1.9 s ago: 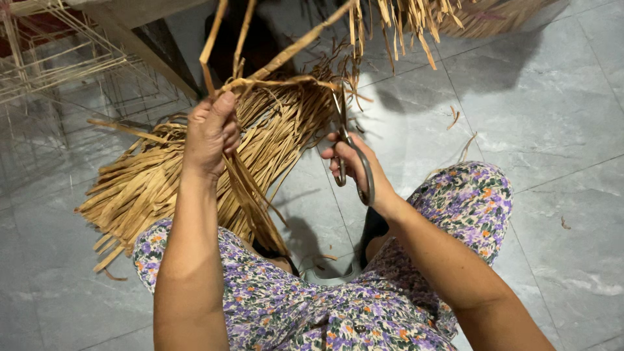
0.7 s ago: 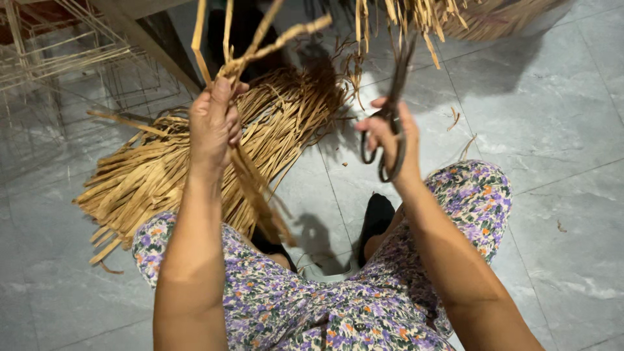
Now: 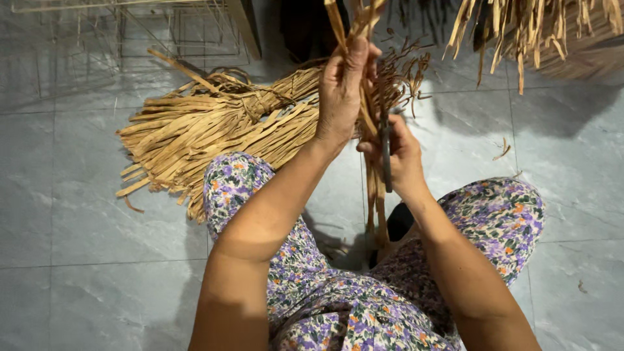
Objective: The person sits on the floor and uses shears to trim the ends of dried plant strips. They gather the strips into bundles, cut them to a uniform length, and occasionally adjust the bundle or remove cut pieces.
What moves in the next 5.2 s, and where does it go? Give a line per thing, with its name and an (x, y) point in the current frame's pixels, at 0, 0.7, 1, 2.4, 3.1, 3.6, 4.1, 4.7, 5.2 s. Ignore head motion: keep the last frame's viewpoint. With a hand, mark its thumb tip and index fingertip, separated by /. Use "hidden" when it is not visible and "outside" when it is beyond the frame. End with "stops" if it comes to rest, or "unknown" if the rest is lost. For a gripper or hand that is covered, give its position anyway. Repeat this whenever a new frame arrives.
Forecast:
dark metal shears: (384, 127) (615, 164) outside outside (549, 134) (515, 114) (504, 110) (467, 120) (401, 113)
thin bundle of dried strips: (367, 102) (524, 151) (535, 134) (439, 195) stops
thicker bundle of dried strips: hidden hidden hidden hidden (322, 145) (327, 138) (341, 170) (296, 81) (210, 105)
left hand: (359, 52)/(375, 56) (414, 188)/(414, 168) (421, 168)/(418, 152) (353, 161)/(351, 145) (285, 184)/(278, 174) (306, 177)/(293, 165) (316, 201)/(313, 196) (272, 142)/(271, 127) (179, 90)/(175, 69)
right hand: (360, 145)/(373, 120) (582, 133)/(620, 118) outside outside (569, 126)/(557, 109) (525, 103)/(514, 96) (516, 97)/(508, 90) (473, 101)/(468, 98) (392, 118)/(386, 108)

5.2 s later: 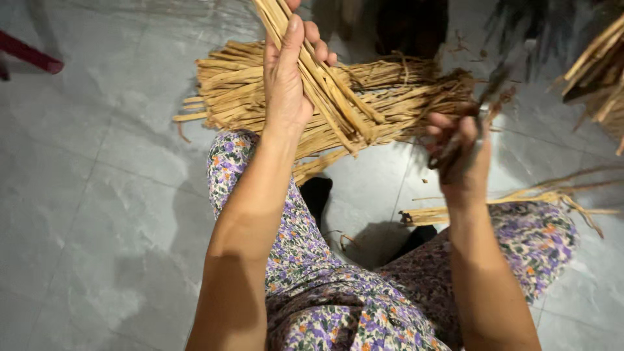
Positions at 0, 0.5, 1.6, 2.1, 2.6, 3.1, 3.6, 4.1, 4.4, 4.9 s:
dark metal shears: (480, 117) (457, 104) (463, 103) (379, 134) (366, 194) (360, 219) (433, 140) (463, 126) (455, 120) (453, 127)
thicker bundle of dried strips: (300, 54) (353, 63) (332, 67) (342, 60) (302, 74) (309, 95) (312, 98) (320, 107) (316, 107) (315, 111)
left hand: (293, 24)/(295, 4) (365, 49)/(364, 24) (335, 50)/(338, 26) (360, 75)/(365, 60) (294, 35)/(304, 31) (306, 40)/(323, 32) (339, 65)/(355, 64) (352, 105)/(345, 113) (347, 106)/(347, 108) (345, 109)/(344, 112)
right hand: (470, 119)/(465, 109) (457, 110)/(441, 93) (420, 120)/(441, 105) (362, 151)/(391, 120) (351, 202)/(359, 184) (359, 238)/(362, 217) (411, 160)/(420, 141) (436, 131)/(446, 110) (431, 132)/(438, 121) (426, 139)/(438, 117)

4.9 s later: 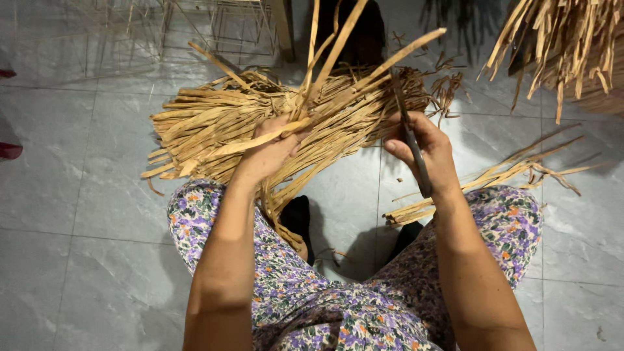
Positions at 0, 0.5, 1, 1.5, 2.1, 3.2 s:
dark metal shears: (409, 130) (397, 136) (357, 142) (382, 133) (428, 124) (409, 150)
thicker bundle of dried strips: (283, 135) (275, 132) (294, 133) (295, 128) (288, 128) (295, 136)
left hand: (306, 131)/(306, 132) (292, 117)/(293, 107) (309, 129)/(308, 115) (322, 126)/(316, 110) (312, 119)/(305, 119) (322, 130)/(318, 113)
right hand: (386, 145)/(393, 122) (379, 151)/(397, 127) (348, 160)/(364, 137) (363, 151)/(373, 138) (398, 132)/(409, 120) (390, 159)/(393, 139)

